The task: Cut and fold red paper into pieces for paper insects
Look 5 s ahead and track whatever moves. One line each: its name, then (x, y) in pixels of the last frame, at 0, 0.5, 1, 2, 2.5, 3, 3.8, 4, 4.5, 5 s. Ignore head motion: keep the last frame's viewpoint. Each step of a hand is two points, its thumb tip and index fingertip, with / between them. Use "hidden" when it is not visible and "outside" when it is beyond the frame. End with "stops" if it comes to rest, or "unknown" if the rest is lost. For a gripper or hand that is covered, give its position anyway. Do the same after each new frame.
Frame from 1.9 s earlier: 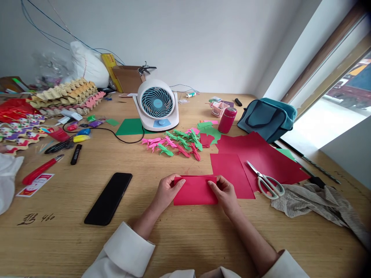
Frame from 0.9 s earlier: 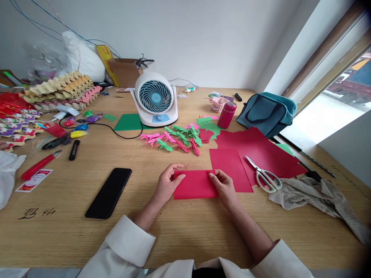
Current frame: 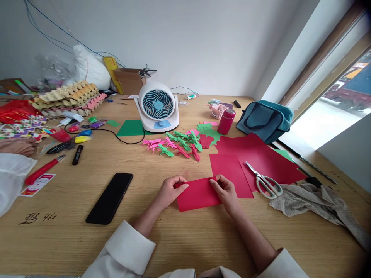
left hand: (188, 185)/(186, 188) (189, 185)/(187, 192) (190, 187)/(185, 197) (190, 188)/(189, 194) (190, 188)/(187, 196) (185, 181)/(183, 188) (187, 183)/(185, 191) (190, 187)/(187, 195) (189, 186)/(188, 189) (185, 180)/(183, 184)

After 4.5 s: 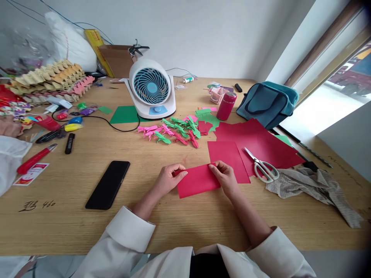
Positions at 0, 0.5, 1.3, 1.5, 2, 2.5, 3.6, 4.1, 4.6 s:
small folded red paper: (199, 181) (197, 176) (196, 177) (195, 177) (193, 185) stops
left hand: (187, 172)/(185, 175) (183, 167)/(180, 170) (181, 166)/(178, 171) (181, 167)/(178, 172) (178, 173)/(177, 178) (178, 175)/(178, 175) (208, 204)/(199, 181) (206, 204)/(198, 183) (206, 207)/(198, 192)
right hand: (210, 166)/(213, 172) (212, 164)/(215, 171) (211, 165)/(213, 171) (208, 166)/(210, 171) (205, 174)/(207, 176) (205, 175)/(206, 174) (203, 174)/(200, 177) (201, 180)/(194, 181) (201, 180)/(195, 179)

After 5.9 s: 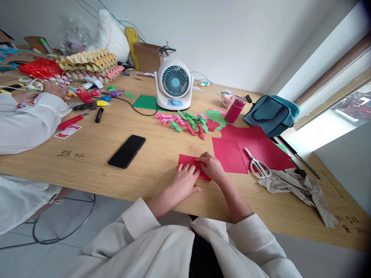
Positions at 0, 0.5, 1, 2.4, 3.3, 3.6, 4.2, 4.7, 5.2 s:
left hand: (200, 188)/(199, 172) (201, 190)/(199, 172) (201, 190)/(198, 172) (205, 202)/(201, 177) (198, 202)/(194, 177) (192, 200)/(189, 178) (188, 196)/(189, 178) (190, 195)/(190, 178) (189, 188)/(188, 175)
right hand: (202, 164)/(195, 160) (202, 164)/(195, 161) (196, 165)/(187, 157) (195, 163)/(188, 157) (195, 164)/(188, 156) (190, 166)/(187, 158) (174, 177)/(176, 162) (192, 179)/(193, 164) (208, 181)/(202, 172)

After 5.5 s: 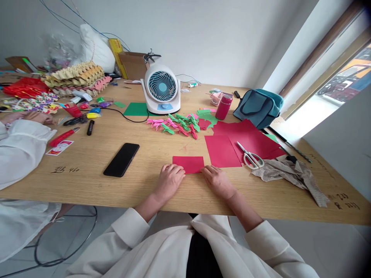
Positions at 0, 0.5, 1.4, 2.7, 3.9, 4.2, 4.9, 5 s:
small folded red paper: (188, 164) (188, 171) (193, 171) (191, 178) (186, 180) stops
left hand: (184, 175)/(185, 173) (180, 157)/(179, 162) (188, 168)/(186, 172) (185, 166)/(179, 173) (183, 171)/(186, 172) (188, 176)/(187, 167) (189, 180)/(188, 166) (189, 180)/(188, 166)
right hand: (205, 173)/(201, 175) (202, 166)/(199, 171) (204, 164)/(202, 169) (200, 165)/(198, 167) (190, 182)/(185, 179) (192, 208)/(184, 198) (193, 216)/(189, 193) (195, 212)/(191, 190)

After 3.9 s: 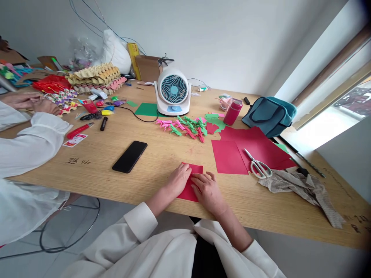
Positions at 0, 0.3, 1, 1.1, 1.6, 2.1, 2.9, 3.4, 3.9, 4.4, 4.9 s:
left hand: (188, 173)/(191, 175) (193, 178)/(192, 169) (193, 182)/(193, 168) (193, 182)/(193, 168) (193, 182)/(194, 168) (193, 182)/(194, 168) (193, 182)/(194, 168) (193, 182)/(194, 168) (193, 181)/(194, 167) (185, 172)/(184, 161) (188, 177)/(186, 163)
right hand: (195, 184)/(189, 181) (195, 211)/(188, 200) (196, 219)/(193, 195) (198, 215)/(195, 193) (201, 198)/(197, 180) (203, 180)/(201, 167) (198, 219)/(194, 193) (203, 210)/(199, 189) (198, 203)/(195, 188) (203, 166)/(203, 161) (199, 168)/(201, 166)

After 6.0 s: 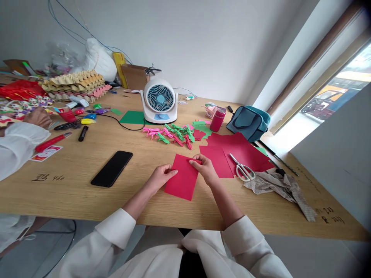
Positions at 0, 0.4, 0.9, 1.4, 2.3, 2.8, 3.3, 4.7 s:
small folded red paper: (183, 177) (187, 155) (183, 157) (180, 155) (175, 153) (174, 152) (165, 149) (168, 149)
white-handled scissors: (241, 168) (241, 168) (241, 168) (241, 168) (241, 168) (239, 166) (194, 163) (192, 171)
left hand: (179, 170)/(176, 172) (186, 153)/(185, 153) (184, 158)/(183, 156) (180, 156)/(180, 152) (176, 153)/(174, 150) (174, 152)/(173, 151) (165, 149)/(164, 148) (168, 150)/(167, 148)
right hand: (190, 160)/(193, 161) (193, 160)/(189, 162) (192, 160)/(195, 169) (203, 158)/(200, 163) (219, 162)/(218, 163) (239, 168)/(244, 169) (194, 164)/(188, 169) (193, 170)/(184, 179)

